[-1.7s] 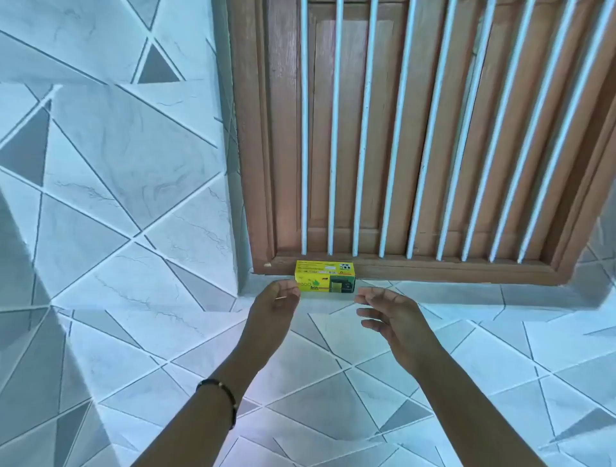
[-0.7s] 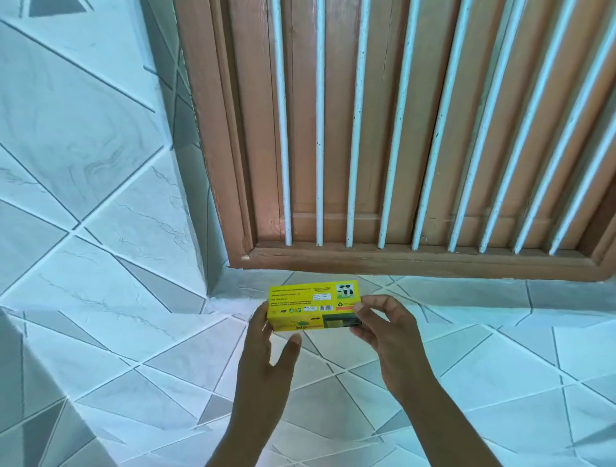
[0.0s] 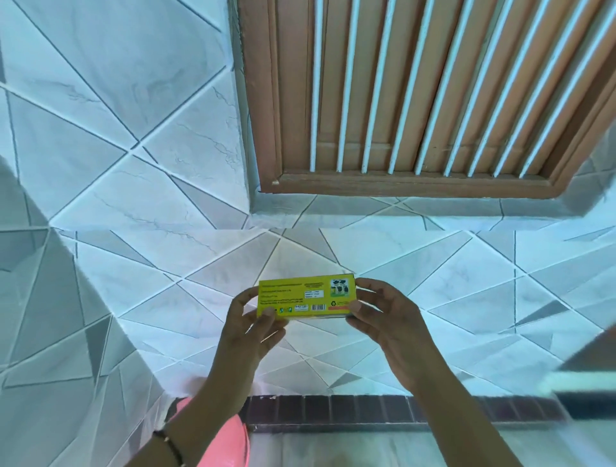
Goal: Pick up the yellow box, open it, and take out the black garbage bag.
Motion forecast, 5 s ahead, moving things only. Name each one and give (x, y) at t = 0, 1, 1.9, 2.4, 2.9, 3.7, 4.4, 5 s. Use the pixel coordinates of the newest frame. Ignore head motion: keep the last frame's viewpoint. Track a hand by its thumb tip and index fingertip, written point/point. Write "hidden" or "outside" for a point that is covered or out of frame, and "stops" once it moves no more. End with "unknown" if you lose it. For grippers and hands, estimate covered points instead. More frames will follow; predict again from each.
yellow cardboard box: (307, 297) (329, 348) (341, 337) (345, 334) (346, 334) (349, 300) (328, 195) (323, 189)
roll of black garbage bags: hidden hidden hidden hidden (403, 328) (419, 318) (422, 280) (422, 285)
left hand: (280, 309)/(270, 291) (298, 357)/(285, 314) (305, 343)/(304, 320) (312, 340)/(303, 316) (325, 333)/(303, 310) (317, 289)/(306, 261) (314, 181)/(303, 183) (320, 190)/(288, 181)
right hand: (346, 308)/(351, 285) (386, 345)/(380, 327) (428, 337)/(415, 301) (417, 341)/(406, 330) (404, 340)/(396, 319) (421, 334)/(426, 314) (440, 298)/(439, 281) (451, 306)/(431, 288)

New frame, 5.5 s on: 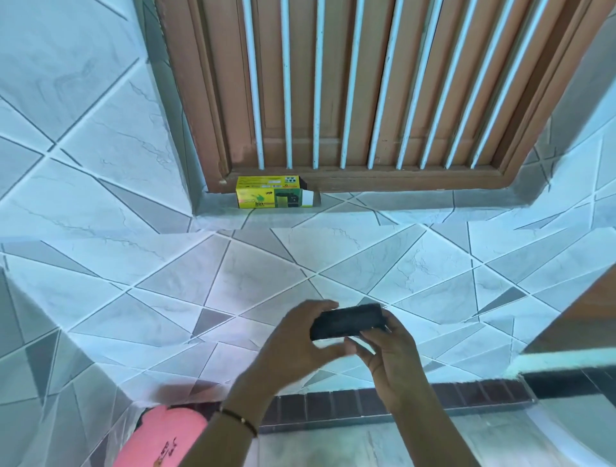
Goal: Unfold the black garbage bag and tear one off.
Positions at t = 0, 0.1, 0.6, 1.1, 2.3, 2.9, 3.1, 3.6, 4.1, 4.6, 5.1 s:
roll of black garbage bags: (347, 322) (342, 331) (327, 379) (328, 400) (367, 414) (353, 402) (366, 396) (386, 394) (364, 403) (367, 400) (392, 392)
single black garbage bag: hidden hidden hidden (292, 403) (289, 415) (315, 394) (316, 383) (300, 382) (313, 417) (321, 439) (312, 391)
left hand: (356, 345)/(343, 308) (347, 357)/(336, 321) (295, 368)/(301, 381) (290, 369)/(294, 380) (252, 366)/(224, 341) (316, 380)/(303, 397) (297, 362)/(287, 385) (247, 363)/(245, 381) (334, 420)/(313, 345) (329, 376)/(328, 371) (285, 358)/(288, 351)
right hand: (357, 329)/(359, 311) (352, 334)/(353, 317) (323, 374)/(322, 371) (304, 392)/(298, 382) (341, 394)/(335, 369) (340, 370)/(329, 363) (350, 369)/(339, 362) (367, 364)/(353, 360) (342, 370)/(331, 367) (346, 371)/(334, 367) (367, 369)/(354, 356)

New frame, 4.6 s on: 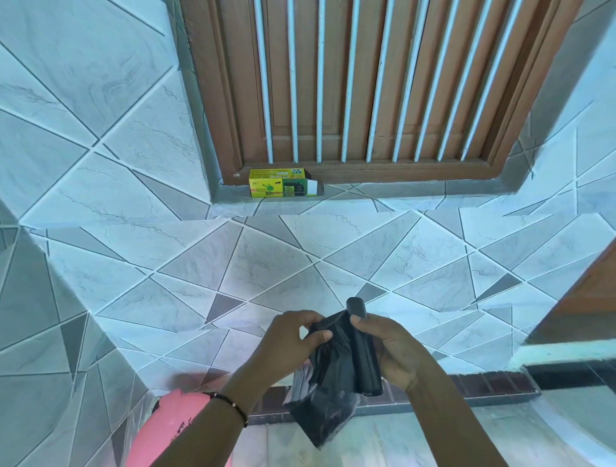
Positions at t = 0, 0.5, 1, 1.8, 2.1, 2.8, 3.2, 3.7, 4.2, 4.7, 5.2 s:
roll of black garbage bags: (364, 347) (385, 342) (369, 341) (376, 338) (370, 339) (362, 321) (354, 317) (354, 318) (350, 309) (341, 310) (341, 312)
single black garbage bag: (324, 380) (317, 343) (306, 365) (319, 344) (310, 363) (312, 351) (303, 358) (289, 362) (277, 380) (264, 373) (267, 370)
left hand: (331, 329)/(330, 326) (293, 316)/(296, 310) (311, 328)/(305, 307) (302, 307)/(297, 317) (317, 311)/(314, 317) (335, 307)/(328, 308) (314, 287)/(311, 305) (310, 318)/(305, 318) (320, 330)/(309, 327) (316, 335)/(307, 338) (313, 331)/(303, 334)
right hand: (345, 320)/(336, 324) (363, 320)/(353, 316) (353, 318)/(343, 316) (361, 316)/(349, 316) (350, 319)/(339, 319) (333, 303)/(331, 299) (328, 317)/(323, 297) (331, 337)/(322, 312) (326, 332)/(316, 304) (322, 339)/(310, 313) (327, 339)/(314, 316)

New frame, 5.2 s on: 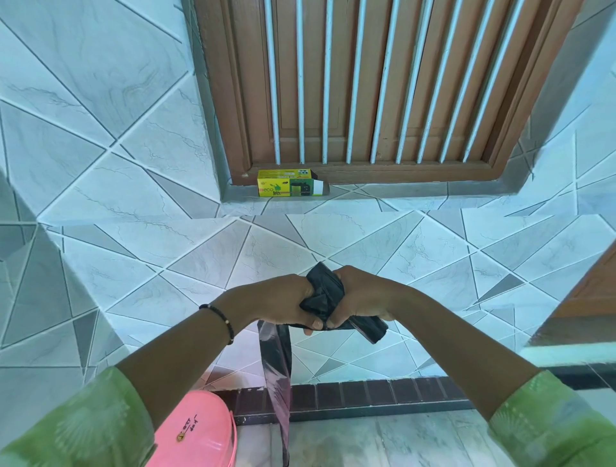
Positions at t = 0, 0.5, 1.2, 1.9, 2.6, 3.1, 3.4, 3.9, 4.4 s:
roll of black garbage bags: (347, 303) (349, 298) (346, 303) (354, 296) (358, 279) (351, 276) (356, 276) (363, 282) (364, 285)
single black garbage bag: (277, 358) (278, 356) (280, 354) (280, 358) (285, 333) (281, 334) (274, 322) (268, 309) (278, 319)
left hand: (321, 322)/(311, 325) (321, 316)/(311, 322) (313, 316)/(302, 325) (317, 311)/(307, 316) (319, 293)/(301, 296) (316, 288)/(304, 284) (304, 284)/(295, 275) (310, 263)/(283, 277) (299, 278)/(289, 283)
right hand: (334, 329)/(321, 307) (333, 324)/(325, 302) (338, 330)/(319, 317) (334, 317)/(328, 300) (335, 296)/(338, 277) (330, 293)/(333, 275) (336, 294)/(342, 272) (337, 295)/(337, 282) (339, 297)/(336, 285)

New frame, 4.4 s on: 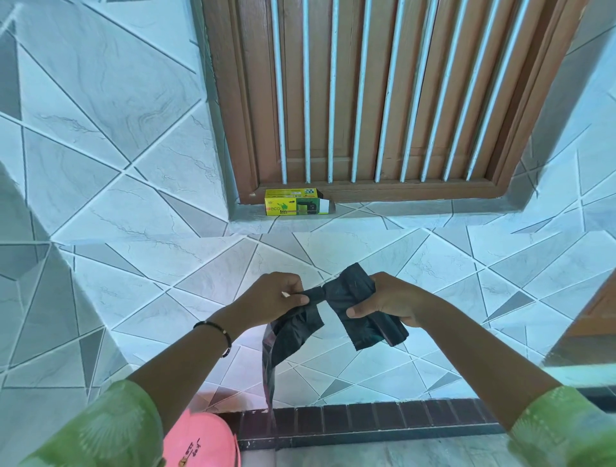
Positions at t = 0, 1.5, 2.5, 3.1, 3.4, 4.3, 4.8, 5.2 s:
roll of black garbage bags: (372, 304) (360, 308) (347, 302) (340, 306) (344, 301) (321, 303) (321, 259) (348, 220)
single black garbage bag: (286, 339) (276, 359) (288, 377) (297, 389) (288, 387) (280, 385) (277, 333) (272, 293)
left hand: (307, 298)/(297, 303) (305, 297)/(309, 302) (319, 295)/(323, 303) (305, 292)/(304, 309) (312, 291)/(312, 298) (298, 288)/(298, 310) (310, 263)/(306, 243) (297, 220)/(277, 190)
right hand: (348, 317)/(344, 304) (332, 295)/(326, 294) (338, 278)/(328, 274) (344, 299)/(347, 293) (349, 300)/(350, 291) (339, 286)/(336, 299) (340, 261)/(342, 252) (365, 221)/(367, 217)

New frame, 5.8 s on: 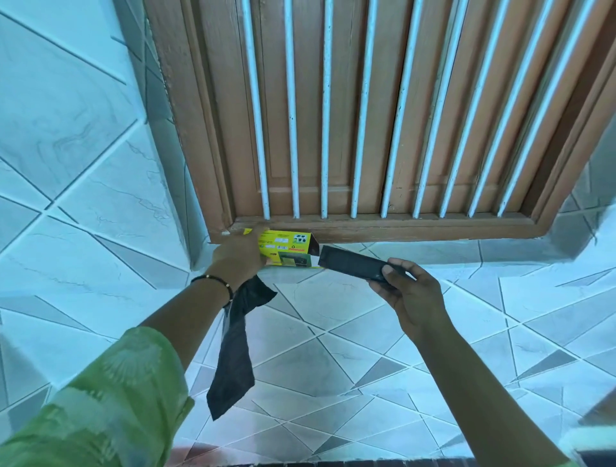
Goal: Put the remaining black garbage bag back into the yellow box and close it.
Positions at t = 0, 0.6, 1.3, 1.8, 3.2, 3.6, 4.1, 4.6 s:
yellow cardboard box: (279, 247) (264, 304) (214, 435) outside (271, 364) (286, 333) (301, 306) (306, 299)
roll of black garbage bags: (361, 266) (348, 306) (259, 465) outside hidden hidden hidden hidden
single black garbage bag: (235, 345) (221, 410) outside outside (224, 464) (245, 425) (270, 387) (274, 381)
left hand: (272, 258)/(265, 223) (259, 321)/(248, 284) outside/(191, 412) outside/(186, 434) (262, 378)/(253, 331) (280, 347)/(271, 305) (293, 321)/(283, 284) (299, 312)/(288, 277)
right hand: (385, 269)/(388, 262) (367, 306)/(370, 292) outside outside (298, 347)/(303, 317) (309, 320)/(314, 294) (335, 289)/(329, 269) (341, 281)/(332, 262)

